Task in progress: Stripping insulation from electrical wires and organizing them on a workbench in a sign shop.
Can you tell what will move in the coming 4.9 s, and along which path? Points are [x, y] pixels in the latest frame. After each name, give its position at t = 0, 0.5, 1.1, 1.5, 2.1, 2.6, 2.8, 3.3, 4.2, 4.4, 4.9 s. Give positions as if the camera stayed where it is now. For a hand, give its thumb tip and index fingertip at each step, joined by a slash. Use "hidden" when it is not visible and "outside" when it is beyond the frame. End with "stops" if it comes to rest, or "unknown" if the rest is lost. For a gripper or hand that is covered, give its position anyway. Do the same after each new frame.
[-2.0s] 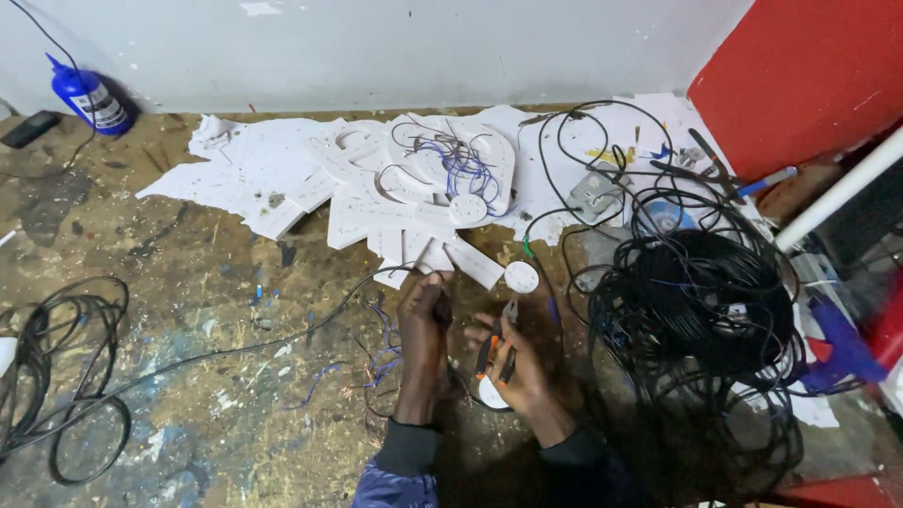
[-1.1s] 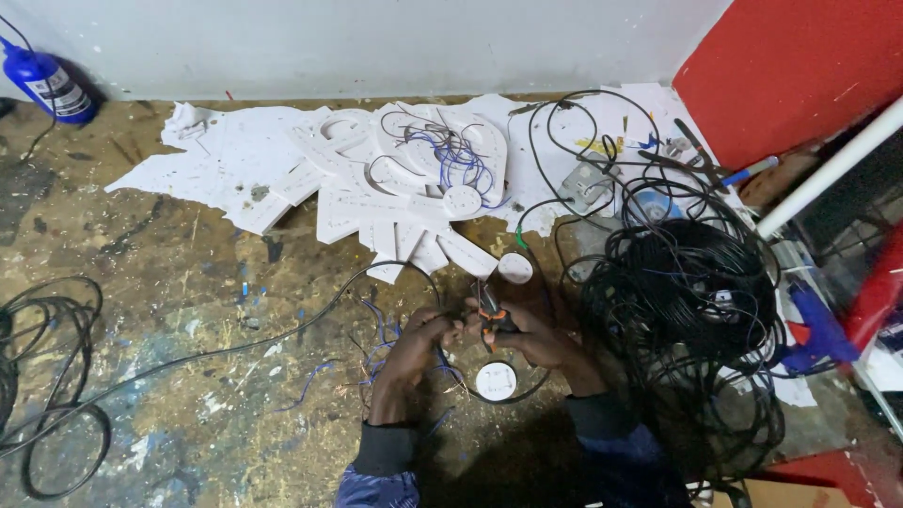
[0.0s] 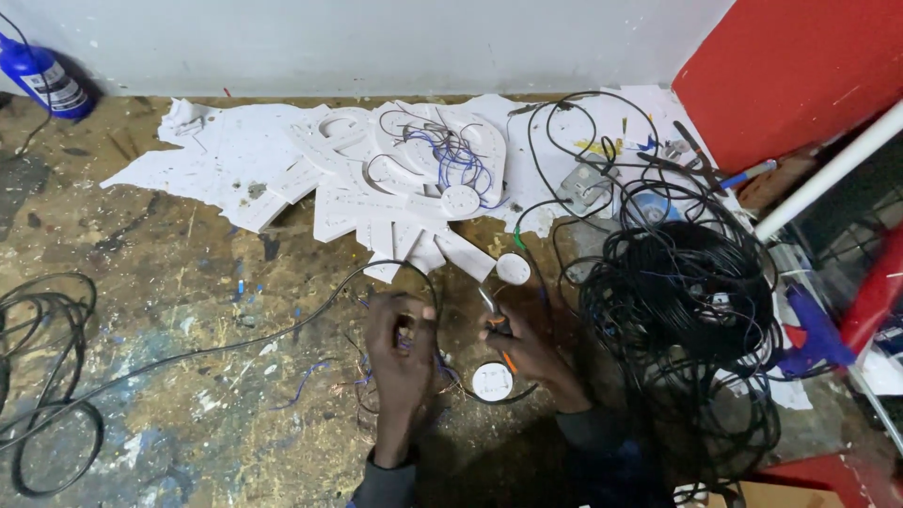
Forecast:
orange and black pliers: [498, 325] [489, 331] [470, 351] [485, 347] [522, 348] [563, 357] [590, 366] [597, 385] [513, 256] [517, 266] [550, 269]
short thin wire piece: [468, 310] [474, 303] [454, 301] [427, 290] [414, 332] hidden hidden hidden hidden hidden hidden
short blue wire piece: hidden hidden hidden hidden hidden hidden hidden hidden hidden [439, 158] [470, 188]
left hand: [428, 308]/[425, 310] [469, 300]/[470, 300] [439, 297]/[450, 303] [423, 289]/[433, 299] [410, 327]/[421, 338] [449, 355]/[422, 324] [517, 365]/[498, 337] [606, 408]/[599, 388] [466, 182]/[463, 169] [468, 180]/[456, 178] [485, 208]/[486, 214]
right hand: [480, 335]/[480, 321] [471, 333]/[466, 322] [449, 368]/[443, 340] [468, 334]/[471, 347] [507, 346]/[503, 319] [548, 372]/[548, 324] [581, 376]/[574, 348] [589, 369]/[568, 351] [507, 244]/[494, 228] [504, 257]/[500, 260] [544, 264]/[531, 251]

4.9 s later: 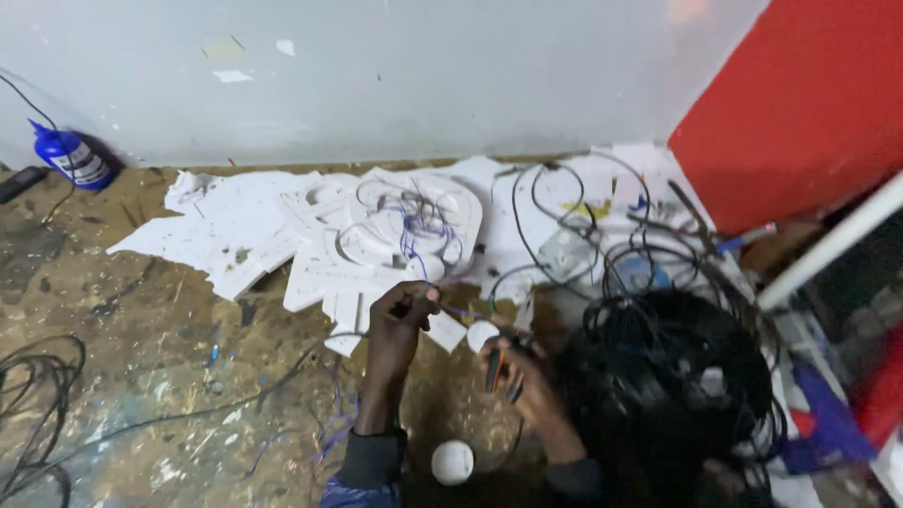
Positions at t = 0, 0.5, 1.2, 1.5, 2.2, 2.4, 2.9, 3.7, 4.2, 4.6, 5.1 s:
orange and black pliers: [512, 350] [557, 385] [536, 418] [511, 434] [499, 430] [504, 424] [497, 396] [482, 410] [506, 453] [514, 440] [512, 436]
short blue wire piece: [422, 271] [513, 398] [507, 429] [483, 437] [484, 434] [488, 425] [473, 400] [447, 361] [438, 382] [465, 391] [485, 400]
left hand: [435, 292]/[438, 296] [503, 417]/[503, 413] [508, 439]/[508, 418] [480, 427]/[481, 420] [486, 452]/[492, 448] [488, 446]/[495, 437] [474, 407]/[452, 411] [450, 380]/[463, 392] [440, 393]/[453, 408] [458, 407]/[466, 421] [471, 419]/[479, 436]
right hand: [504, 345]/[495, 328] [521, 387]/[535, 358] [501, 425]/[512, 402] [465, 437]/[473, 434] [480, 447]/[489, 406] [494, 412]/[498, 403] [492, 399]/[494, 388] [464, 422]/[460, 411] [482, 420]/[501, 438] [491, 466]/[492, 409] [490, 457]/[488, 429]

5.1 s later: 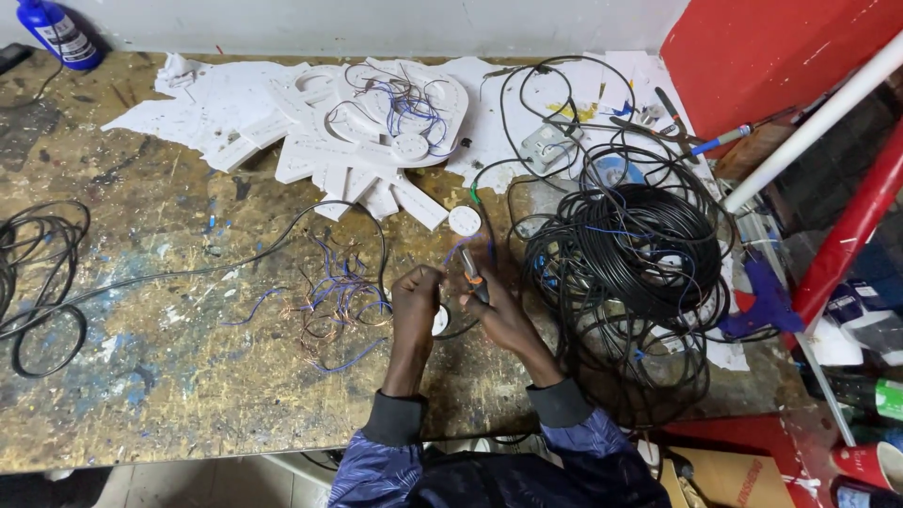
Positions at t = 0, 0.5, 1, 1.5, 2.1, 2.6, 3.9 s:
orange and black pliers: [476, 281] [472, 265] [468, 263] [473, 263] [460, 285] [432, 282] [502, 322]
short blue wire piece: [453, 253] [459, 255] [460, 253] [464, 257] [454, 258] [415, 261] [385, 301]
left hand: [440, 271]/[448, 285] [446, 279]/[451, 294] [456, 274]/[450, 296] [421, 265]/[426, 275] [435, 257]/[439, 263] [397, 243]/[408, 254] [400, 303]/[391, 288]
right hand: [455, 295]/[455, 277] [455, 273]/[455, 261] [455, 268]/[460, 251] [459, 271]/[462, 264] [438, 300]/[436, 278] [421, 289]/[416, 276] [488, 335]/[485, 296]

